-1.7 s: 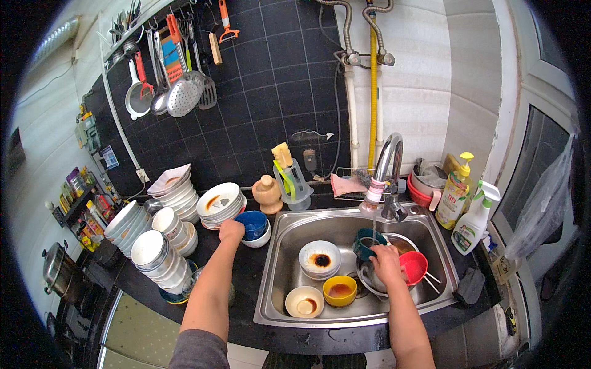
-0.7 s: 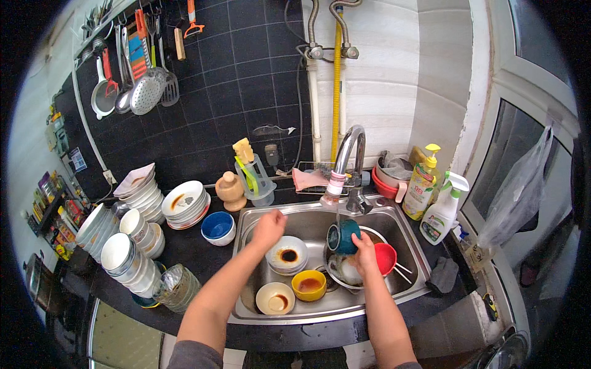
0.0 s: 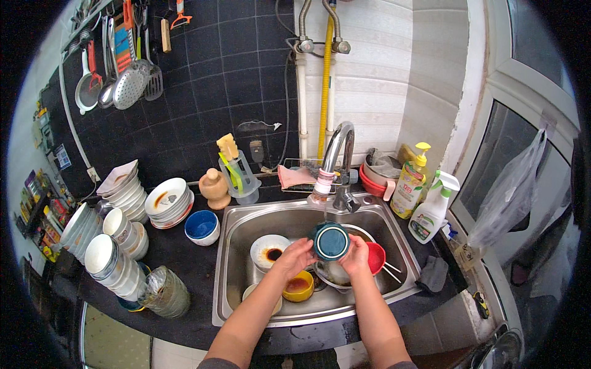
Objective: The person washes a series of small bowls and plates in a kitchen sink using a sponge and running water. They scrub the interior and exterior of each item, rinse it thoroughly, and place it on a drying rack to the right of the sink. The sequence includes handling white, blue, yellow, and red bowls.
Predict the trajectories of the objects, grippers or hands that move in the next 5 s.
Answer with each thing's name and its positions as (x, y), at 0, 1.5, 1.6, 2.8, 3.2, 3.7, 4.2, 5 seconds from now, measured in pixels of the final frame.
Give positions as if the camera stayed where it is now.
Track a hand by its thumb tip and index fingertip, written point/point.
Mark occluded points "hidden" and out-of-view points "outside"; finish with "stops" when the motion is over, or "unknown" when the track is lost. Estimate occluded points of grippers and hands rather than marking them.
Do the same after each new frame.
left hand: (310, 241)/(318, 239) (315, 245)/(316, 234) (311, 243)/(312, 233) (314, 241)/(303, 236) (335, 256)/(314, 233) (322, 244)/(313, 227) (307, 235)/(318, 236) (316, 250)/(313, 247)
right hand: (351, 234)/(341, 231) (342, 229)/(333, 233) (340, 229)/(331, 232) (340, 234)/(332, 232) (346, 233)/(337, 235) (324, 241)/(321, 239) (335, 235)/(329, 232) (319, 264)/(318, 244)

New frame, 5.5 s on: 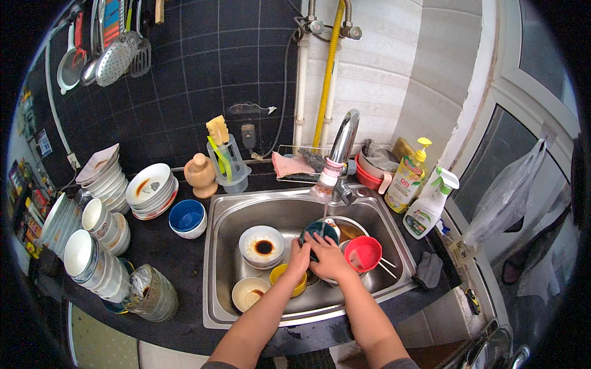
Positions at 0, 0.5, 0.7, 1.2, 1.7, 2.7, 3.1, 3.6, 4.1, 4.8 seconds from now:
dark teal bowl: (319, 236) (317, 246) (316, 235) (313, 241) (313, 234) (310, 233) (313, 249) (325, 238) (324, 239) (312, 237)
left hand: (307, 241)/(302, 239) (309, 238)/(301, 234) (316, 242)/(301, 228) (309, 249)/(293, 228) (313, 247)/(294, 229) (310, 248)/(291, 226) (303, 253)/(305, 239) (323, 266)/(327, 251) (330, 261)/(323, 252) (308, 235)/(311, 234)
right hand: (311, 260)/(308, 239) (322, 247)/(334, 239) (317, 245)/(325, 248) (319, 241)/(327, 240) (317, 244)/(319, 247) (313, 242)/(318, 247) (322, 234)/(320, 232) (340, 229)/(341, 222) (339, 229)/(337, 228) (322, 232)/(318, 222)

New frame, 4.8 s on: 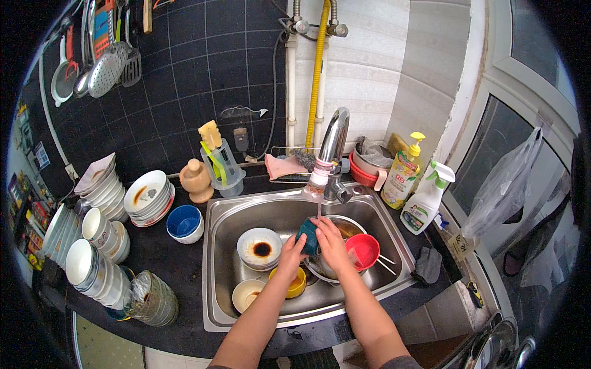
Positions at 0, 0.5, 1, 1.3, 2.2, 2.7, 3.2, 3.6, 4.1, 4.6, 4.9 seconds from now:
dark teal bowl: (308, 237) (320, 241) (308, 231) (306, 229) (304, 233) (315, 240) (313, 247) (309, 240) (312, 234) (279, 223) (248, 223)
left hand: (304, 236)/(308, 234) (312, 240)/(315, 241) (287, 230)/(302, 225) (284, 232)/(299, 227) (297, 241)/(291, 231) (305, 244)/(312, 246) (302, 245)/(298, 237) (303, 244)/(289, 227) (312, 245)/(306, 220) (279, 238)/(275, 211) (239, 223)/(228, 205)
right hand: (318, 232)/(313, 222) (327, 221)/(323, 216) (318, 230)/(315, 226) (326, 228)/(319, 223) (318, 240)/(325, 226) (327, 230)/(327, 225) (319, 252)/(321, 247) (314, 250)/(314, 250) (311, 243)/(308, 240) (318, 234)/(316, 229) (317, 235)/(315, 231)

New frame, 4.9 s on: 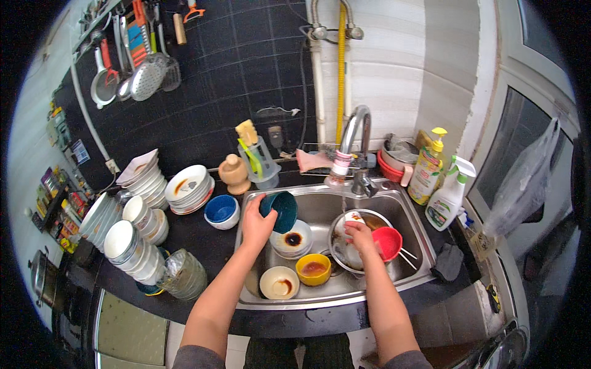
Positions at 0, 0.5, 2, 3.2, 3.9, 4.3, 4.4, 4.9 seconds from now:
dark teal bowl: (279, 211) (229, 191) (214, 203) stops
yellow bowl: (313, 269) (313, 269) (310, 263) (338, 220) (325, 222) (327, 223) (328, 223) (330, 219)
left hand: (271, 211)/(262, 195) (215, 191)/(220, 198) (222, 172)/(215, 168) (335, 228)/(329, 221) (340, 237)/(328, 226) (340, 238)/(328, 228) (340, 239)/(328, 229) (333, 227)/(327, 222)
right hand: (345, 228)/(343, 224) (343, 230)/(341, 226) (318, 256)/(319, 256) (364, 220)/(354, 220) (332, 227)/(330, 212) (335, 224)/(335, 210) (333, 225)/(334, 210) (345, 216)/(346, 211)

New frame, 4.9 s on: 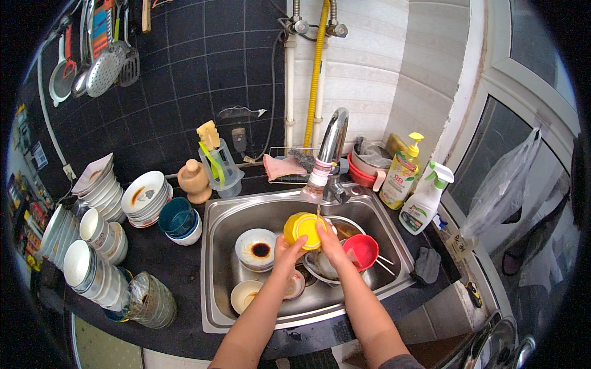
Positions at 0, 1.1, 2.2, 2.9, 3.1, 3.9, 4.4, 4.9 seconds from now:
yellow bowl: (305, 232) (306, 235) (313, 231) (316, 238) (315, 238) (312, 235) (309, 245) (308, 238)
left hand: (304, 237)/(297, 232) (287, 232)/(302, 231) (303, 232)/(300, 223) (312, 243)/(306, 232) (319, 249)/(304, 235) (309, 247)/(296, 228) (296, 247)/(289, 227) (303, 246)/(285, 228)
right hand: (316, 225)/(316, 219) (317, 228)/(315, 221) (336, 224)/(322, 221) (333, 222)/(323, 224) (329, 223)/(323, 217) (323, 237)/(319, 225) (316, 248)/(323, 247) (312, 241)/(321, 242)

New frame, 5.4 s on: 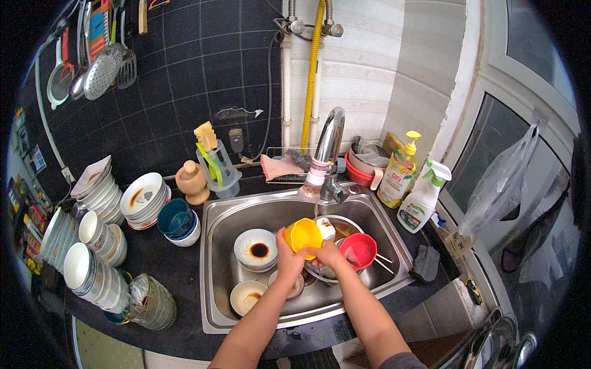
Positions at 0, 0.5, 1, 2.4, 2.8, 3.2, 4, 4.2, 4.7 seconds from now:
yellow bowl: (303, 237) (314, 236) (314, 238) (304, 238) (304, 239) (309, 252) (300, 240) (305, 241) (325, 228)
left hand: (297, 248)/(284, 228) (321, 268)/(319, 241) (322, 261)/(315, 243) (304, 247)/(281, 229) (302, 249)/(285, 231) (300, 254)/(298, 243) (288, 237)/(290, 235) (296, 239)/(290, 230) (310, 243)/(302, 222)
right hand: (306, 245)/(310, 248) (328, 234)/(330, 227) (330, 237)/(333, 229) (308, 241)/(311, 243) (310, 239)/(314, 242) (309, 238)/(308, 230) (317, 239)/(316, 239) (315, 244)/(314, 245) (328, 232)/(328, 226)

